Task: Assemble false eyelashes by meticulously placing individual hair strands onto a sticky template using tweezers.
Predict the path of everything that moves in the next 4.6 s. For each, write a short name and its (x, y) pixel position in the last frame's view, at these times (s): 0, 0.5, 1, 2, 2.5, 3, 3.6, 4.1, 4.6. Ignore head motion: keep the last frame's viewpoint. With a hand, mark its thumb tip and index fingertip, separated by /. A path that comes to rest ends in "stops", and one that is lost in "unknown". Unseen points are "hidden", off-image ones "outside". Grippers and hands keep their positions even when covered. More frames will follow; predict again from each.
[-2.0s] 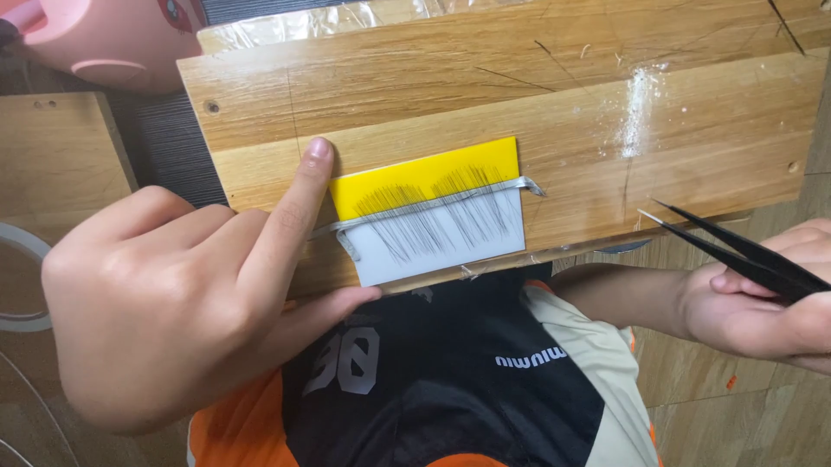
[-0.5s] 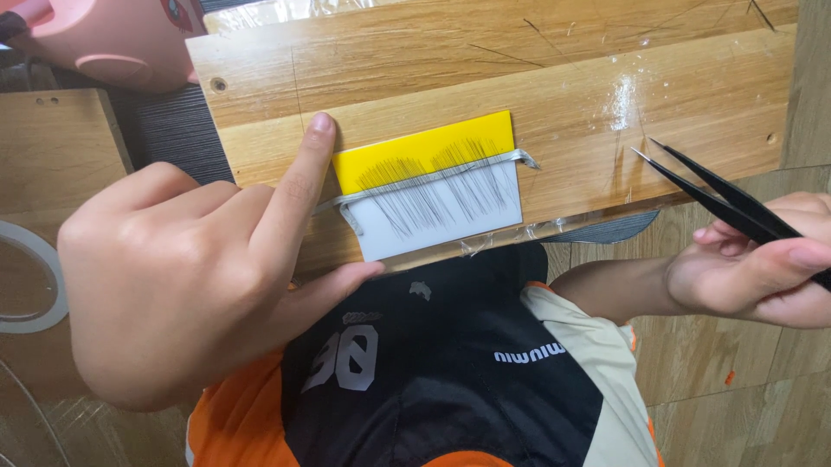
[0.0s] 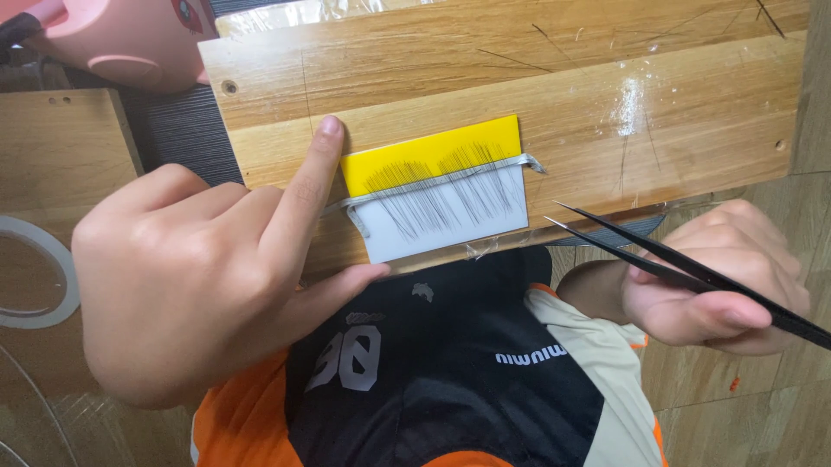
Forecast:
black tweezers: (701, 279) (662, 250) (658, 259) (669, 256) (662, 254) (673, 242) (672, 255) stops
left hand: (393, 249)/(326, 131) (389, 261)/(331, 134) (390, 263)/(333, 134) (400, 268)/(340, 134) (396, 265)/(338, 132) (402, 263)/(344, 131) stops
right hand: (763, 304)/(661, 270) (698, 245)/(620, 254) (678, 249)/(616, 258) (714, 252)/(632, 267) (700, 250)/(619, 261) (733, 251)/(634, 256) (725, 263)/(642, 263) (713, 259)/(634, 268) (726, 262)/(634, 260)

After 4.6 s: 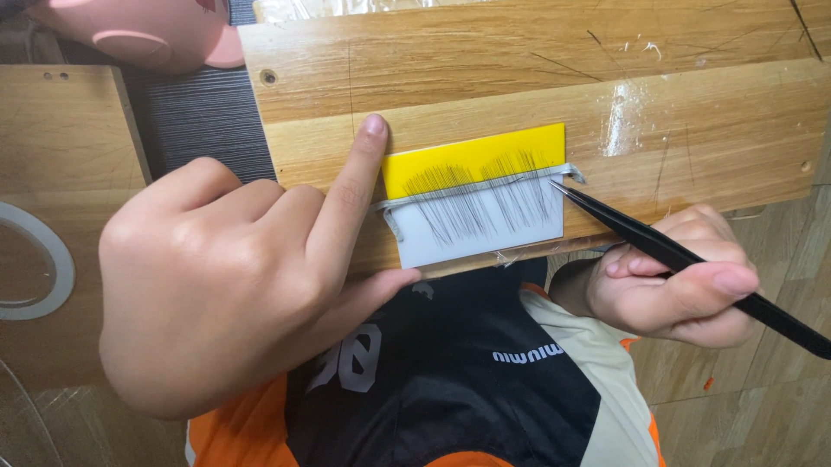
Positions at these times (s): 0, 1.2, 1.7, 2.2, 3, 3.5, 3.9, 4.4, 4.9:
black tweezers: (692, 269) (707, 275) (737, 301) (676, 316) (662, 282) (665, 274) (700, 276) (762, 295) (649, 293)
left hand: (421, 262)/(370, 124) (423, 267)/(368, 130) (416, 259)/(366, 133) (422, 251)/(365, 129) (417, 264)/(368, 130) (416, 251)/(364, 122) (414, 255)/(360, 121) (388, 239)/(348, 115) (386, 234)/(338, 112)
right hand: (750, 276)/(649, 268) (770, 289)/(658, 282) (799, 332)/(708, 308) (710, 356)/(645, 297) (691, 288)/(626, 277) (704, 268)/(620, 277) (754, 281)/(654, 288) (822, 317)/(705, 302) (693, 326)/(621, 298)

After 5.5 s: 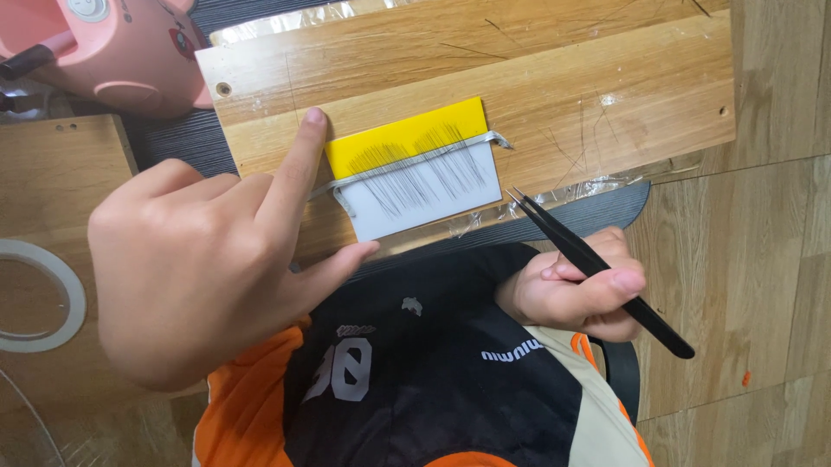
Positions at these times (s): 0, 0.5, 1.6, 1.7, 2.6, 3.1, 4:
black tweezers: (597, 271) (606, 247) (665, 230) (689, 203) (664, 170) (593, 213) (584, 200)
left hand: (366, 225)/(310, 119) (373, 226)/(312, 125) (365, 245)/(304, 140) (365, 254)/(304, 144) (349, 370)/(335, 229) (429, 342)/(430, 210) (439, 330)/(414, 253)
right hand: (639, 276)/(570, 292) (659, 246)/(576, 269) (721, 230)/(631, 252) (750, 199)/(662, 232) (721, 153)/(668, 199) (636, 190)/(590, 241) (591, 158)/(596, 246)

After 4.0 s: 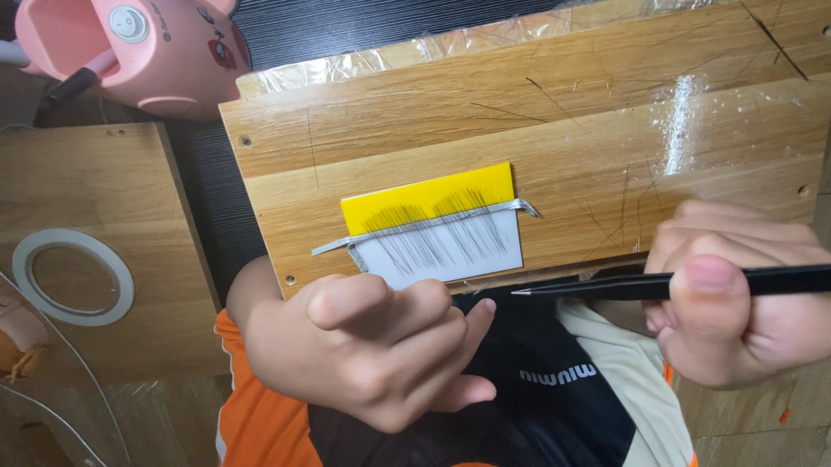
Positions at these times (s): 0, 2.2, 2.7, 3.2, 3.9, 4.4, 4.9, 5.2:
black tweezers: (682, 285) hidden hidden hidden (767, 418) (715, 369) (699, 342) (686, 335)
left hand: (492, 390)/(472, 299) (506, 335)/(503, 226) (518, 345)/(511, 225) (508, 326)/(503, 226) (490, 324)/(487, 221) (484, 327)/(491, 214) (479, 320)/(485, 211) (485, 311)/(482, 212)

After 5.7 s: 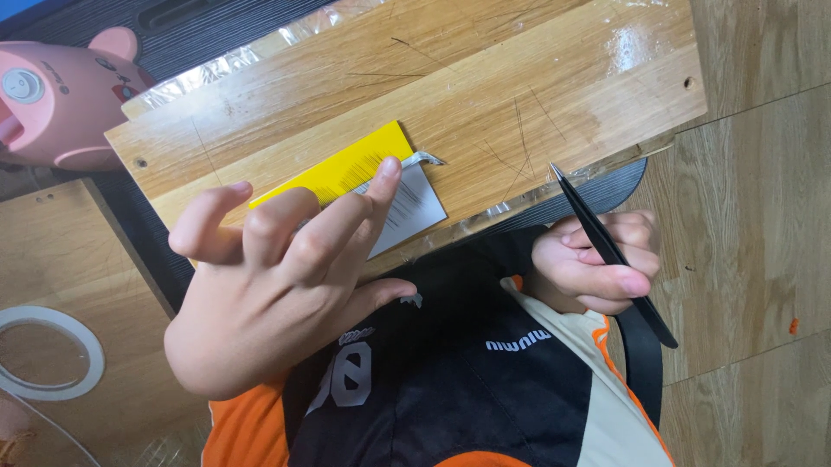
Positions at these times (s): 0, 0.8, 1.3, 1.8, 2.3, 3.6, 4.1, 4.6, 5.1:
black tweezers: (612, 254) (743, 325) (611, 297) (558, 301) (563, 296) (569, 296) (573, 304) (703, 270) (641, 49)
left hand: (424, 276)/(386, 168) (419, 281)/(378, 185) (419, 278)/(382, 166) (418, 272)/(389, 182) (420, 266)/(391, 168) (423, 260)/(398, 166) (421, 261)/(388, 163) (408, 274)/(383, 182) (408, 288)/(385, 205)
right hand: (649, 287)/(590, 256) (769, 389)/(690, 329) (658, 326)/(618, 279) (605, 307)/(574, 272) (606, 315)/(569, 281) (607, 291)/(566, 275) (613, 287)/(568, 277) (768, 297)/(663, 283) outside/(665, 105)

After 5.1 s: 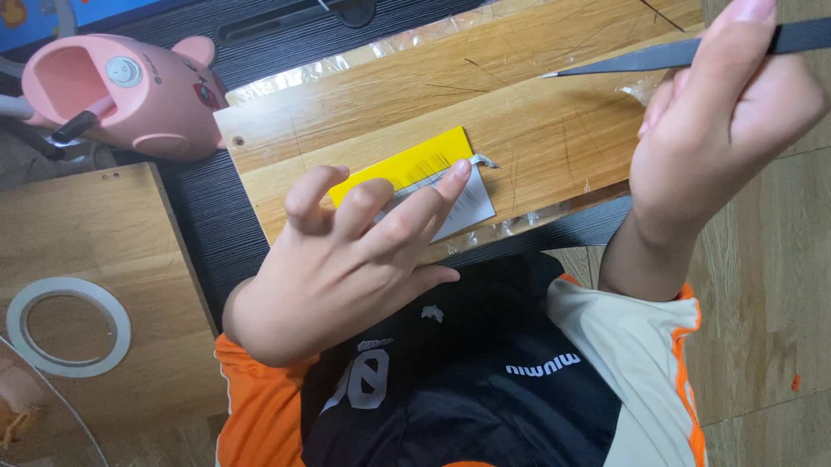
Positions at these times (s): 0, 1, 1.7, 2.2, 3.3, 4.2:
black tweezers: (695, 52) (652, 179) (647, 176) (648, 173) (641, 180) (671, 258)
left hand: (457, 263)/(459, 172) (417, 235)/(513, 238) (462, 238)/(516, 217) (462, 234)/(513, 209) (473, 247)/(468, 164) (461, 281)/(465, 180)
right hand: (760, 2)/(711, 100) (703, 151)/(654, 223) (694, 151)/(665, 198) (698, 148)/(658, 200) (682, 155)/(662, 197) (720, 280)/(645, 264)

